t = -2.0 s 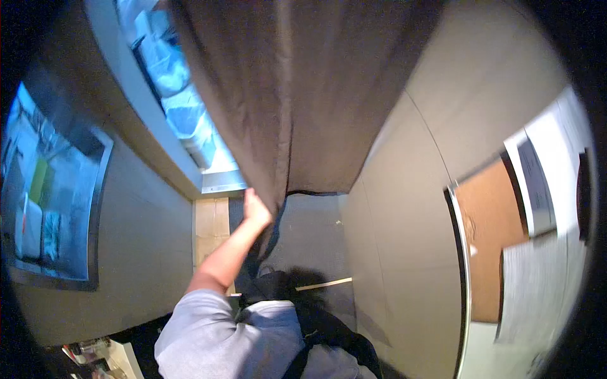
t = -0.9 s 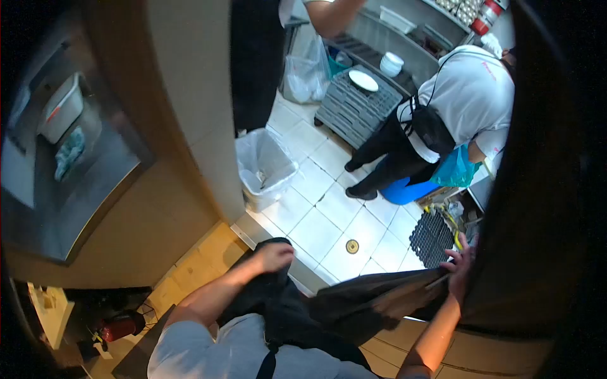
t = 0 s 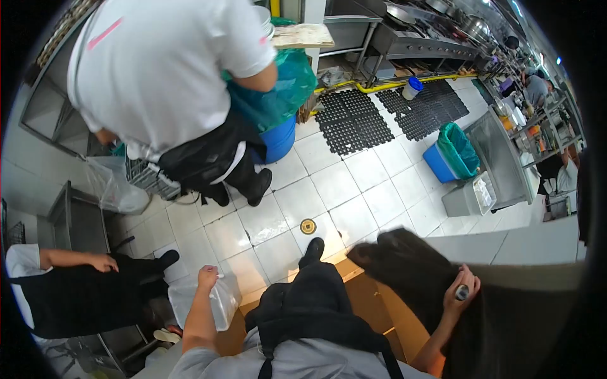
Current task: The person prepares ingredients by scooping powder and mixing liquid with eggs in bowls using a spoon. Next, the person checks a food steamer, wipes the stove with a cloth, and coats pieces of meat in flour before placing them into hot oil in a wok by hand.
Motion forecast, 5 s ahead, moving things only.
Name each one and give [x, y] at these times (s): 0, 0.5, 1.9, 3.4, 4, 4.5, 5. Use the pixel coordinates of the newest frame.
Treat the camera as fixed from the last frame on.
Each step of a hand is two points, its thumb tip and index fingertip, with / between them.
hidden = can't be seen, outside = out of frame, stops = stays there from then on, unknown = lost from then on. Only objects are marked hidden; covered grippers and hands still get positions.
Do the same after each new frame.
dark brown curtain: [474, 313] [462, 274] hidden [518, 167] stops
metal spoon: [462, 293] [406, 242] [445, 137] [519, 128] [521, 113] [522, 102] [517, 109]
powder canister with orange label: hidden hidden [511, 112] [516, 114] [522, 101] [517, 89] [514, 95]
white canister lid: hidden hidden [515, 110] [516, 118] [521, 105] [514, 93] [510, 98]
left hand: [217, 265]/[217, 267] [263, 225]/[261, 229] [358, 86]/[356, 89] [503, 97]/[502, 98] [514, 104]/[526, 116] [510, 91]/[516, 100] [508, 96]/[513, 103]
right hand: [463, 270]/[464, 263] [407, 248]/[408, 247] [445, 139]/[445, 146] [516, 124]/[514, 125] [523, 110]/[522, 111] [522, 99]/[517, 100] [517, 105]/[513, 105]

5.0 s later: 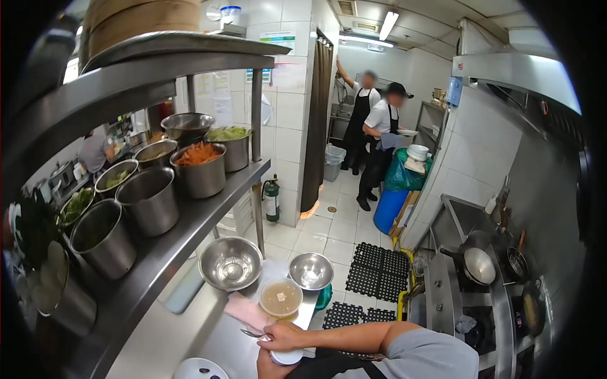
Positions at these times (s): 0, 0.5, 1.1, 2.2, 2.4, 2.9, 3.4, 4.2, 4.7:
metal spoon: [254, 334] [245, 342] [274, 334] [266, 352] [297, 324] [329, 250] [335, 213] [309, 227] [312, 246]
powder canister with orange label: [285, 358] [275, 361] [267, 355] [248, 370] [252, 354] [283, 278] [304, 236] [298, 235] [306, 237]
white canister lid: [286, 354] [276, 358] [289, 342] [277, 358] stops
left hand: [296, 358]/[275, 338] [293, 359]/[264, 342] [285, 357]/[257, 346] [270, 371]/[236, 358] [272, 358]/[244, 344] [294, 296]/[269, 276] [309, 257]/[288, 236] [302, 255]/[285, 228] [304, 259]/[289, 235]
right hand: [260, 343]/[272, 338] [253, 345]/[262, 340] [283, 339]/[291, 337] [284, 353]/[280, 347] [313, 327]/[304, 324] [351, 260]/[341, 254] [358, 218]/[353, 214] [336, 232]/[326, 223] [323, 248]/[324, 247]

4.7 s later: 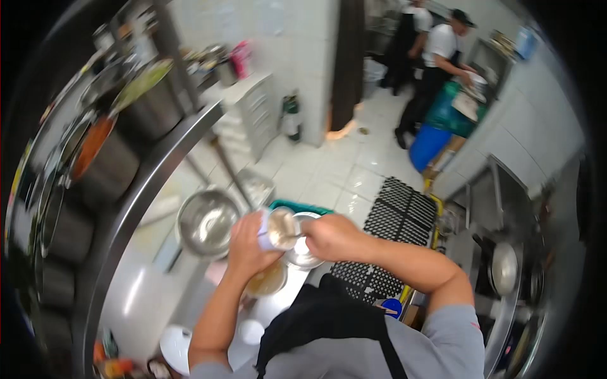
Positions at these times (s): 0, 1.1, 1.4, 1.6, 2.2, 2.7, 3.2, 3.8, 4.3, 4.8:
metal spoon: [292, 233] [307, 231] [309, 232] [310, 230] [309, 229] [312, 235] [311, 243] [323, 230] [326, 235] [323, 238]
powder canister with orange label: [277, 230] [279, 232] [282, 234] [282, 233] [282, 233] [282, 236] [291, 242] [278, 246] [232, 261] [229, 264]
left hand: [282, 246]/[263, 212] [287, 250]/[261, 215] [290, 250]/[265, 215] [290, 250]/[266, 215] [289, 251]/[266, 217] [290, 254]/[266, 220] [300, 259]/[282, 226] [288, 267]/[263, 234] [254, 273]/[228, 249] [250, 277]/[225, 253]
right hand: [308, 239]/[311, 235] [331, 236]/[329, 230] [331, 237]/[331, 233] [331, 234]/[331, 231] [331, 235]/[330, 232] [332, 239]/[331, 236] [335, 245]/[333, 242] [349, 232]/[348, 234] [345, 239]/[348, 240] [336, 243]/[340, 241]

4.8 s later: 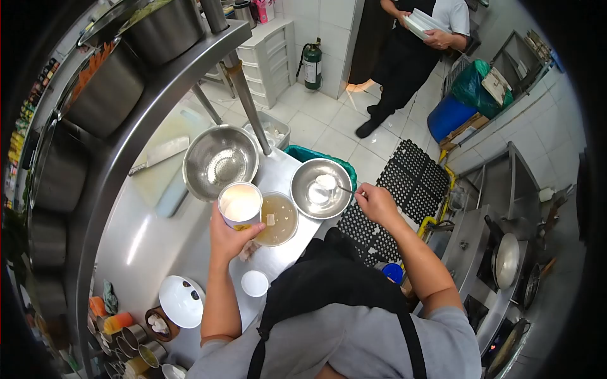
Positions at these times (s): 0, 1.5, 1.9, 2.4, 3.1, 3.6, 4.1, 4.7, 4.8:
powder canister with orange label: [240, 207] [222, 231] [224, 235] [226, 238] [196, 274] [250, 281] [387, 282] [420, 279] [425, 280]
white canister lid: [254, 283] [254, 283] [254, 283] [254, 283] [265, 294] [288, 280] [398, 277] [430, 278] [438, 284]
left hand: [262, 223]/[235, 195] [247, 247]/[219, 220] [248, 250]/[220, 224] [250, 252]/[221, 225] [220, 283]/[191, 265] [277, 297]/[251, 263] [396, 294]/[385, 260] [424, 291]/[423, 260] [424, 293]/[420, 257]
right hand: [356, 194]/[360, 193] [351, 193]/[353, 190] [346, 193]/[353, 188] [351, 186]/[360, 175] [275, 288]/[266, 285] [290, 266]/[287, 258] [392, 285]/[395, 257] [421, 288]/[431, 254] [426, 299]/[434, 261]

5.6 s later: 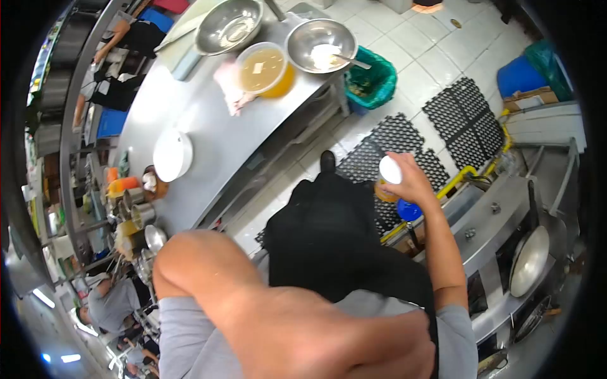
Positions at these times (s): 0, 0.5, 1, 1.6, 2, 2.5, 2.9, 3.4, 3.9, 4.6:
powder canister with orange label: [388, 181] [397, 180] [409, 170] [345, 134] hidden hidden hidden hidden hidden hidden
white canister lid: [391, 170] [401, 169] [421, 162] [347, 128] hidden hidden hidden hidden hidden hidden
clear round plastic lid: [261, 68] [261, 68] [261, 68] [261, 68] [261, 68] [256, 71] [263, 80] [257, 90] [253, 87] [256, 94]
clear plastic tub of yellow liquid: [267, 73] [267, 73] [267, 73] [267, 73] [267, 73] [267, 73] [267, 73] [261, 96] [257, 97] [264, 99]
left hand: [416, 366]/[419, 356] [342, 173]/[366, 158] [304, 172]/[303, 164] [345, 150]/[339, 120] [299, 136]/[287, 136] [290, 138]/[275, 138] [299, 152]/[293, 148] [260, 119]/[237, 99] [219, 108]/[240, 107] [236, 91]/[238, 100]
right hand: [385, 185]/[389, 152] [393, 186]/[401, 151] [406, 181]/[424, 134] [363, 141]/[364, 104] [335, 119]/[330, 107] [243, 61]/[246, 46] [239, 58]/[251, 50] [231, 71]/[243, 60] [222, 73]/[233, 63] [217, 76]/[229, 73]

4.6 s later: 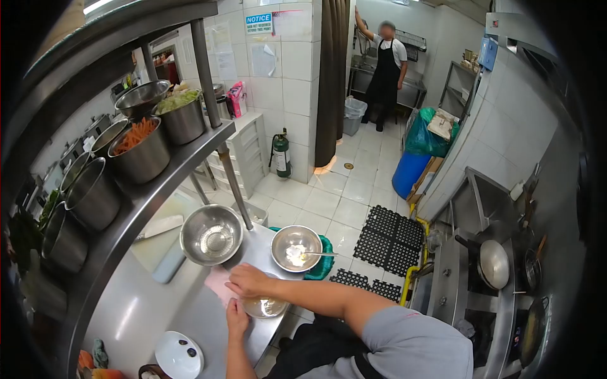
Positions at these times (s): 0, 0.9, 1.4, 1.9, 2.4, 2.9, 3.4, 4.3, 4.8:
clear round plastic lid: [263, 297] [263, 295] [263, 296] [265, 296] [261, 300] [260, 301] [261, 301] [261, 299] [283, 307]
right hand: [229, 285]/[236, 282] [243, 273]/[252, 272] [241, 269]/[251, 270] [247, 268]/[258, 270] [242, 276]/[253, 277] [237, 276]/[249, 280] [248, 271]/[258, 276] [240, 274]/[254, 278] [274, 290]/[292, 287]

